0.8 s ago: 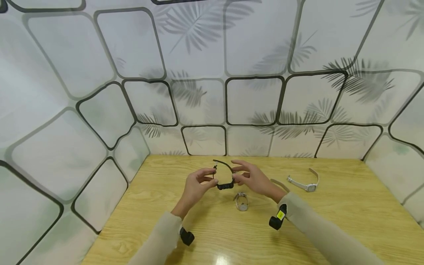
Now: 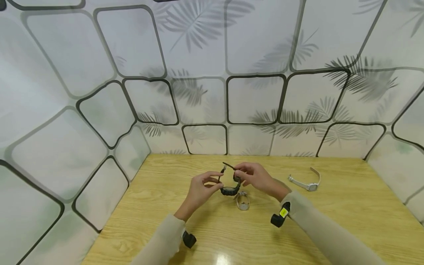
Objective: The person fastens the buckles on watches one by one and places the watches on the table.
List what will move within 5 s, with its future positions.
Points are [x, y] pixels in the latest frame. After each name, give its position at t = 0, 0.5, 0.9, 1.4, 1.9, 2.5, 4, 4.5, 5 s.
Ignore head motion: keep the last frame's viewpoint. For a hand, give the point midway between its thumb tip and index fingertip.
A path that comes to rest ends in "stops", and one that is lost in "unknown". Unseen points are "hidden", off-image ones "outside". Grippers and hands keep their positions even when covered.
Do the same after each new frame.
right hand: [234, 171] [236, 174] [239, 174] [239, 177] [239, 181] [237, 181] [232, 183] stops

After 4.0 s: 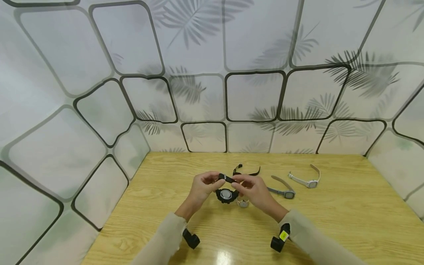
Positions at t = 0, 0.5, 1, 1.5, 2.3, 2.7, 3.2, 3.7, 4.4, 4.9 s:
left hand: [224, 178] [224, 179] [225, 181] [223, 179] [227, 184] [230, 182] [230, 182] [229, 182] [232, 182] [235, 183]
right hand: [231, 181] [233, 182] [231, 184] [232, 182] [232, 181] [230, 175] [226, 179] [226, 179] [235, 173] [239, 171]

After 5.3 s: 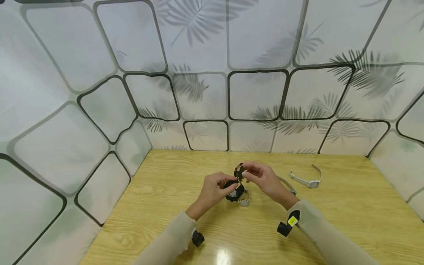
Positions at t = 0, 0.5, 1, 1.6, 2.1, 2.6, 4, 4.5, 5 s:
left hand: [237, 182] [237, 183] [238, 183] [237, 181] [233, 182] [227, 184] stops
right hand: [242, 170] [240, 173] [242, 171] [238, 175] [238, 175] [237, 174] [230, 183] stops

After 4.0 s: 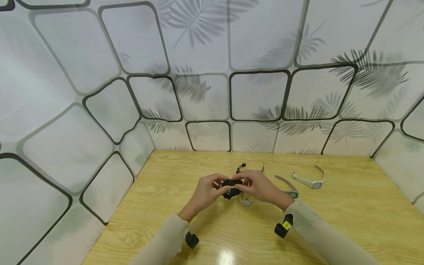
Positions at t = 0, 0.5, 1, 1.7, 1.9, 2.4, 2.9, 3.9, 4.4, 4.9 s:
chunky black sports watch: [231, 188] [232, 189] [232, 190] [231, 192] [230, 191] [230, 190] [229, 190] [224, 182] [217, 177] [211, 171]
left hand: [230, 183] [230, 184] [231, 184] [231, 184] [231, 183] [225, 175] [223, 175] [219, 178] [212, 172] [207, 168]
right hand: [232, 183] [233, 185] [234, 184] [233, 183] [233, 182] [234, 179] [232, 184] [228, 175] [220, 170] [214, 166]

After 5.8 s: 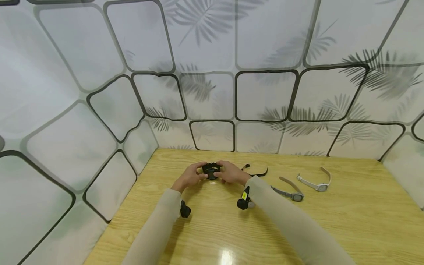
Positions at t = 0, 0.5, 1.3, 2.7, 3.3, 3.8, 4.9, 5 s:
left hand: [207, 169] [207, 168] [209, 161] [242, 170] [244, 170] stops
right hand: [215, 167] [217, 165] [248, 162] [254, 174] [251, 175] [252, 176] [254, 172] [254, 172]

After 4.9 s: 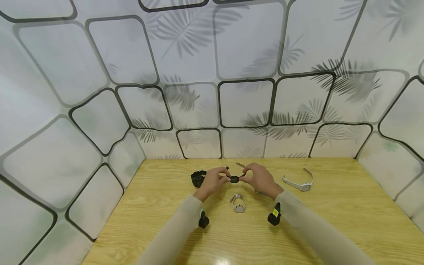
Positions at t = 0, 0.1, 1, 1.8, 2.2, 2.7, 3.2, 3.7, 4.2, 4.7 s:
slim black watch: [235, 179] [235, 179] [235, 182] [237, 182] [237, 184] [238, 185] [239, 187] [240, 193] [242, 191] [240, 187]
right hand: [241, 176] [241, 176] [241, 178] [243, 173] [242, 173] [246, 167] [246, 168] [246, 170] [244, 174] [240, 176]

